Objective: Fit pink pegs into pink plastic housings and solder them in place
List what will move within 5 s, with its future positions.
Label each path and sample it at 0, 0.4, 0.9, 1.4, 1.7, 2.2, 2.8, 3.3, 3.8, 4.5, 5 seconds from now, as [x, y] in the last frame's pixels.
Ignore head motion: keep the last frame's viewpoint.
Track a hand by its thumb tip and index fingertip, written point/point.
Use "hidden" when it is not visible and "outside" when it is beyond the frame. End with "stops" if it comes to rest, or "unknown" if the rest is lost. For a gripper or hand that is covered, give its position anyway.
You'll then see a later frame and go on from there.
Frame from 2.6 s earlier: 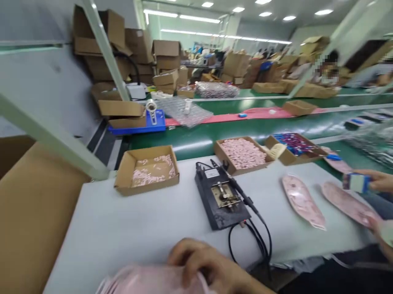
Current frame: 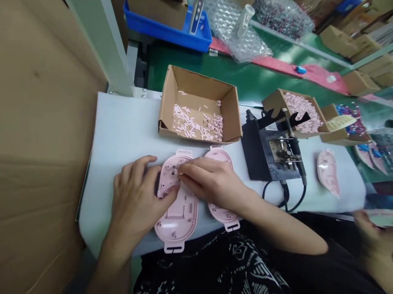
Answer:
pink oval plastic housing: [177, 202] [177, 204] [179, 204] [180, 206] [182, 207] [182, 208] [180, 200] [148, 175] stops
pink oval plastic housing: [222, 192] [222, 192] [222, 192] [222, 192] [222, 192] [222, 192] [222, 192] [222, 192] [232, 187] [225, 187] [228, 190]
small pink plastic peg piece: [176, 171] [164, 175] [165, 171] [167, 168] [166, 167] [165, 164] [161, 164] stops
small pink plastic peg piece: hidden hidden hidden hidden hidden hidden hidden hidden [225, 147] [211, 160] [212, 160]
left hand: [171, 184]/[162, 172] [171, 182]/[163, 161] [168, 182]/[174, 176] [171, 184]/[177, 176] [171, 184]/[176, 174] stops
right hand: [184, 178]/[178, 175] [181, 183]/[177, 177] [182, 170]/[172, 167] [178, 169]/[168, 161] [174, 164]/[165, 161] [176, 167]/[166, 160] [204, 127]/[193, 121] [210, 107]/[204, 112] [228, 153]/[221, 151] [215, 160]/[213, 163] [215, 156]/[213, 155]

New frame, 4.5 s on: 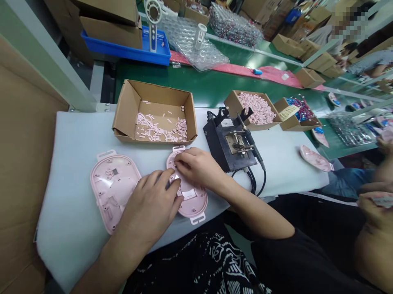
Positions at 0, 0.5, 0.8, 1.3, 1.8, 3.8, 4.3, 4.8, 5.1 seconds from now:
black soldering iron: [255, 151] [255, 151] [255, 151] [255, 151] [255, 151] hidden [236, 170] [231, 170] [233, 171]
right hand: [178, 161]/[177, 165] [177, 158]/[177, 158] [173, 155]/[175, 154] [186, 158]/[181, 157] [187, 161]/[180, 160] unknown

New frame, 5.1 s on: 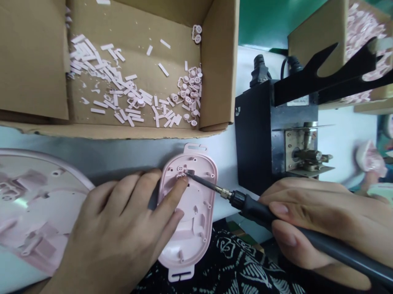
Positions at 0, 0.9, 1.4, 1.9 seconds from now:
right hand: [273, 238]/[269, 226] [274, 214]/[274, 223] unknown

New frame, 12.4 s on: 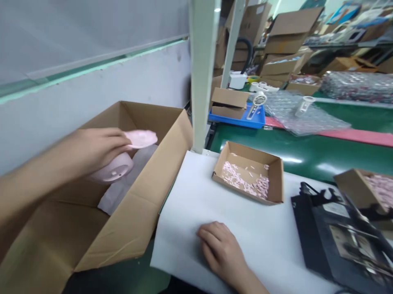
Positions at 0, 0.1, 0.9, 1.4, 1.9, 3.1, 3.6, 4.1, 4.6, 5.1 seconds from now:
pink oval plastic housing: hidden hidden [211, 221] [217, 221] [217, 231] [220, 238] [221, 234] [218, 229] [218, 215] [218, 215]
right hand: [208, 239]/[198, 235] [218, 250]/[212, 240] [277, 261]/[258, 249] [260, 179]/[259, 179] [225, 211]/[219, 207] [215, 202]/[212, 201] [211, 204]/[211, 200] [273, 181]/[270, 180] [269, 182]/[265, 178] [271, 181]/[267, 180]

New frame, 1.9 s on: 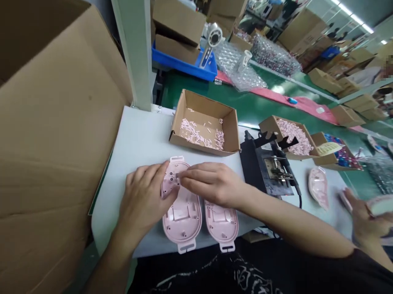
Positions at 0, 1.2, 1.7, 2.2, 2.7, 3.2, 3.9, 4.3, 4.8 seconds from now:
pink oval plastic housing: [181, 206] [186, 212] [186, 207] [183, 205] [181, 188] stops
pink oval plastic housing: [222, 216] [222, 216] [222, 216] [222, 216] [222, 216] [222, 216] [222, 216] [222, 216] [224, 204]
small pink plastic peg piece: hidden hidden hidden hidden hidden hidden hidden [219, 122] [218, 178]
left hand: [176, 185]/[171, 161] [174, 187]/[178, 183] [174, 187]/[176, 187] [176, 191]/[181, 183] [218, 243]/[228, 220] [207, 222]/[220, 213] [208, 223]/[219, 212] [207, 223]/[220, 215] [222, 232]/[226, 216]
right hand: [191, 182]/[183, 180] [174, 173]/[171, 173] [170, 177]/[168, 172] [227, 135]/[224, 135] [224, 137]/[219, 134] [226, 136]/[221, 136] [233, 130]/[228, 131] [226, 124]/[222, 127] [225, 183]/[219, 180]

